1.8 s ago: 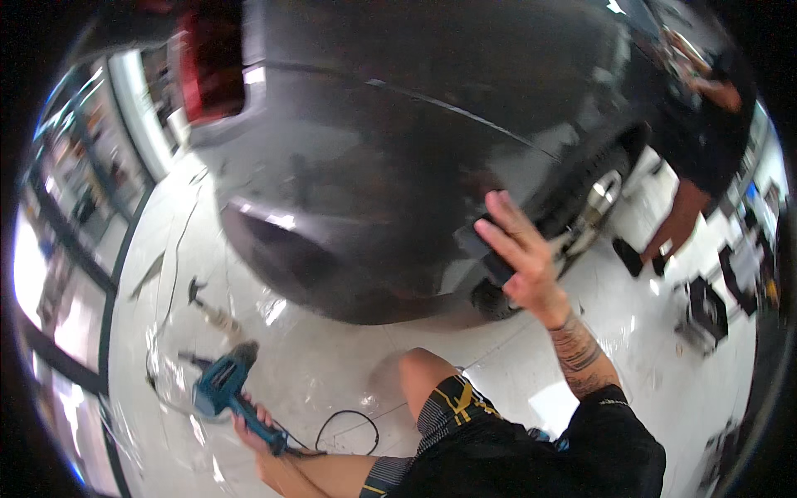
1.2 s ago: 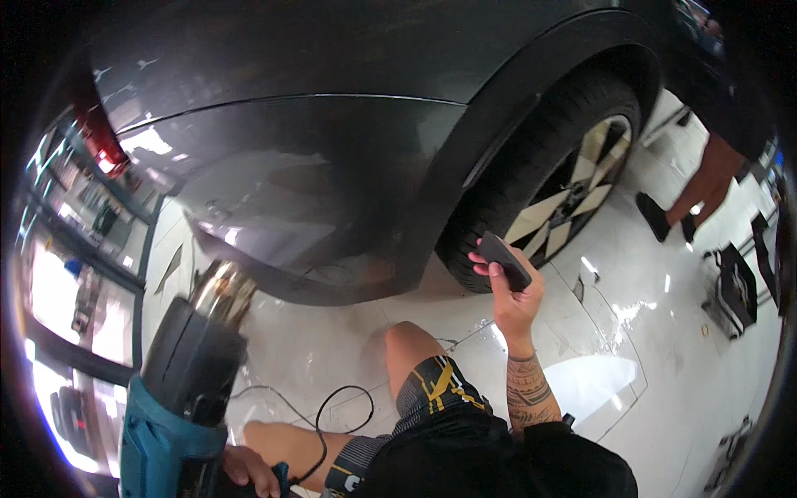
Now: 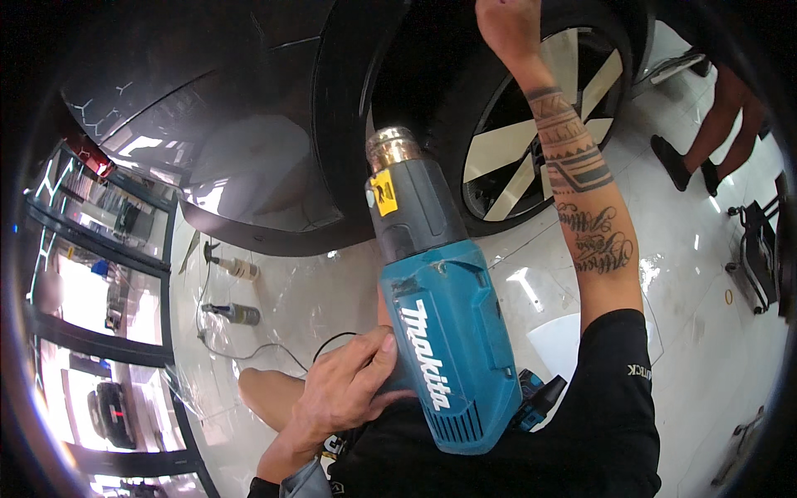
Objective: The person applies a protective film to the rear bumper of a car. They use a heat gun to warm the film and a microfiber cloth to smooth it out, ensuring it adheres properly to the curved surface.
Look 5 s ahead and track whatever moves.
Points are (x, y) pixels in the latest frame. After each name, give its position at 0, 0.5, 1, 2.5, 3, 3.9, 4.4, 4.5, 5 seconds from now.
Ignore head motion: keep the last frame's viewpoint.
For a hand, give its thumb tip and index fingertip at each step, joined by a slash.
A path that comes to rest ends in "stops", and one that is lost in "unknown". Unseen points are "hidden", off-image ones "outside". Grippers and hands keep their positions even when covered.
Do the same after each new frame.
teal Makita heat gun: (436, 311) (414, 331) (410, 310) (393, 319) stops
black squeegee: hidden hidden hidden (498, 19) (392, 288) (447, 290) hidden hidden hidden
grey microfiber cloth: (306, 482) (306, 482) (306, 482) (264, 447) (244, 286) (376, 321) (402, 329) (381, 325) (330, 308)
left hand: (403, 389)/(401, 334) (408, 413)/(390, 357) (413, 386)/(386, 338) (272, 448)/(312, 452) (247, 339)/(248, 331) (380, 302)/(377, 300) (389, 301)/(371, 294) (366, 300)/(352, 290) (334, 286)/(338, 276)
right hand: outside (454, 19)/outside unknown

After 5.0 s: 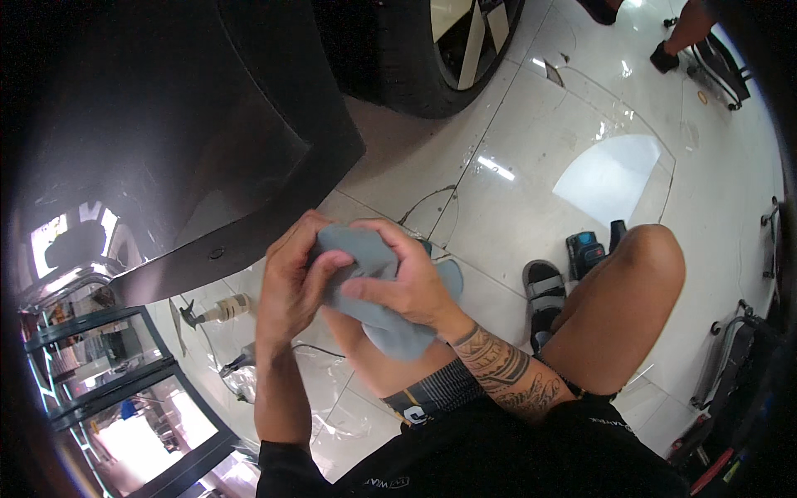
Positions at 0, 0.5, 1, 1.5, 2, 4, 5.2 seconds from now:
teal Makita heat gun: (425, 248) (425, 248) (425, 248) (425, 248) (425, 248) (425, 248) (412, 308)
grey microfiber cloth: (380, 284) (382, 227) (334, 232) (378, 233) (375, 185) (333, 170) (307, 159)
left hand: (345, 254)/(343, 237) (51, 238)/(48, 205) (50, 252)/(47, 235) unknown
right hand: (349, 281)/(355, 239) (286, 225)/(292, 197) (309, 183)/(322, 155) (284, 252)/(285, 222) (298, 172)/(302, 138) (299, 181)/(311, 148) (283, 175)/(292, 133)

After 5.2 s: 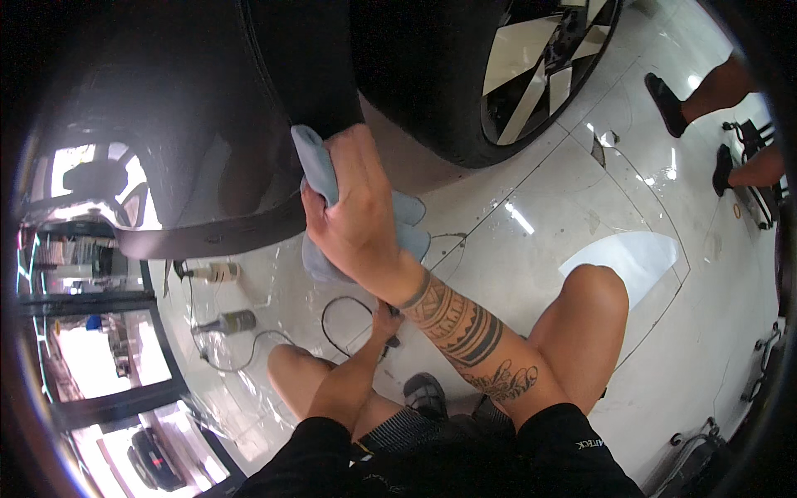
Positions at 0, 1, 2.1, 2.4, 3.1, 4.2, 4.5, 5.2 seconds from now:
teal Makita heat gun: (394, 331) (447, 333) (545, 187) (575, 158) (496, 253) (450, 278) (447, 274) (433, 267)
grey microfiber cloth: (326, 193) (548, 203) hidden hidden (550, 164) (325, 238) (332, 220) (315, 227)
left hand: (400, 316)/(383, 296) (448, 390)/(430, 356) (538, 347)/(504, 249) (580, 335)/(543, 206) (523, 353)/(472, 296) (434, 311)/(431, 285) (429, 304)/(426, 277) (401, 294)/(399, 267)
right hand: (306, 190)/(323, 157) (572, 139)/(567, 134) (563, 140)/(561, 130) (566, 141)/(563, 131) (559, 141)/(556, 132) (283, 238)/(286, 203) (311, 214)/(325, 187) (295, 231)/(301, 200)

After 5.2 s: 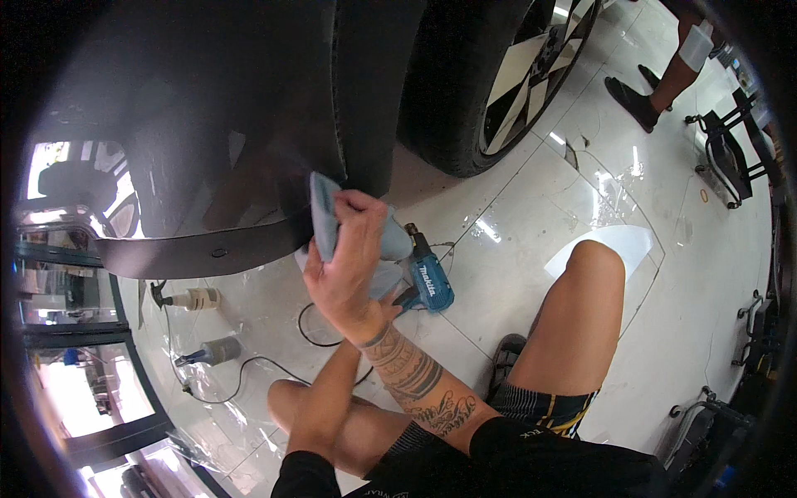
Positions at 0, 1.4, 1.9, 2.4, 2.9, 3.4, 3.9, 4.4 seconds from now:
teal Makita heat gun: (428, 278) (446, 277) stops
grey microfiber cloth: (342, 230) (398, 190) (391, 202) (395, 182) (393, 174) (394, 152) (390, 142) (435, 184)
right hand: (316, 237)/(332, 199) (377, 176)/(397, 161) (357, 198)/(378, 169) (370, 177)/(390, 149) (380, 159)/(398, 133) (358, 148)/(393, 120) (362, 136)/(395, 113) (398, 196)/(432, 146)

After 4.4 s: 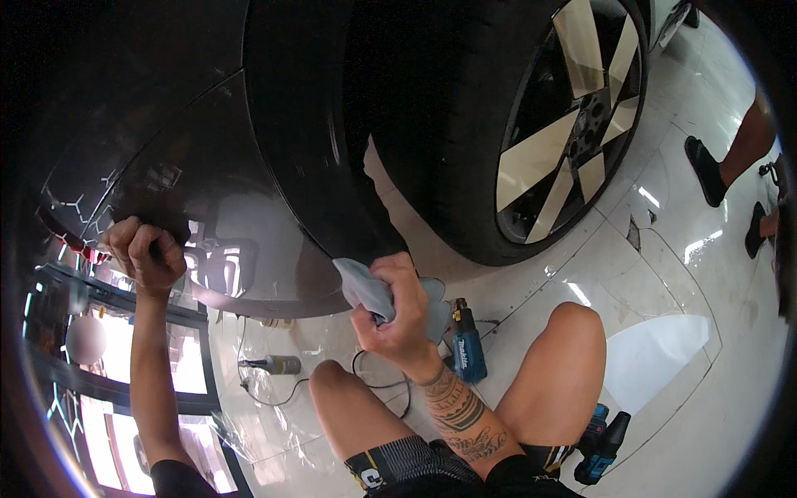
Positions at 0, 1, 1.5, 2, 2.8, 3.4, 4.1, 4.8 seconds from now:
grey microfiber cloth: (380, 296) (323, 256) (335, 274) (318, 259) (292, 256) (300, 243) (294, 246) (320, 239)
left hand: (154, 228)/(152, 225) (154, 216)/(150, 213) (155, 222)/(150, 219) (165, 216)/(159, 210) (170, 204)/(164, 203) (167, 210)/(162, 213) (165, 214)/(156, 216) (167, 210)/(159, 209)
right hand: (359, 302)/(372, 273) (310, 255)/(317, 240) (299, 275)/(307, 250) (316, 234)/(329, 216) (282, 192)/(302, 182) (273, 128)/(303, 116) (273, 128)/(308, 115) (279, 99)/(310, 89)

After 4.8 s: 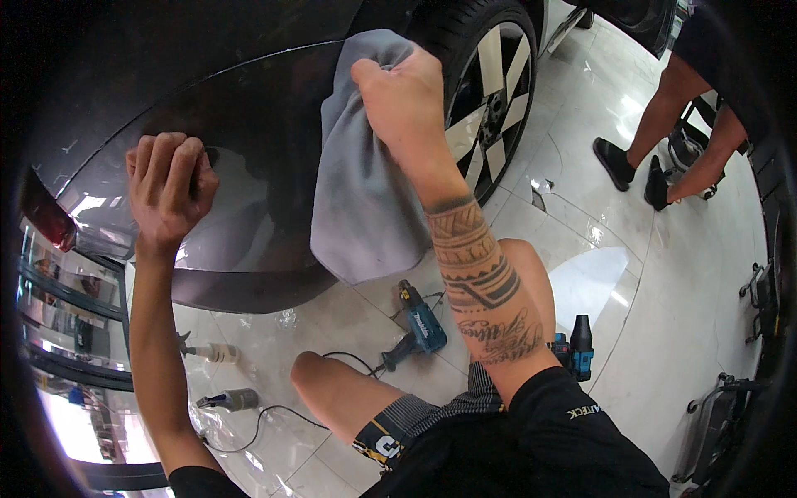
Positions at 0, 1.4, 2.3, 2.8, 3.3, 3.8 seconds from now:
teal Makita heat gun: (422, 325) (416, 328) (463, 363) (428, 359) stops
grey microfiber cloth: (361, 168) (478, 255) (504, 246) (496, 251) (492, 255) (489, 255)
left hand: (197, 153)/(200, 142) (406, 365)/(392, 340) (458, 398)/(436, 366) (434, 399)/(410, 367) stops
right hand: (358, 68)/(370, 69) (485, 201)/(480, 201) (533, 191)/(523, 190) (518, 194)/(513, 194) (512, 195)/(506, 194) (505, 195)/(499, 196)

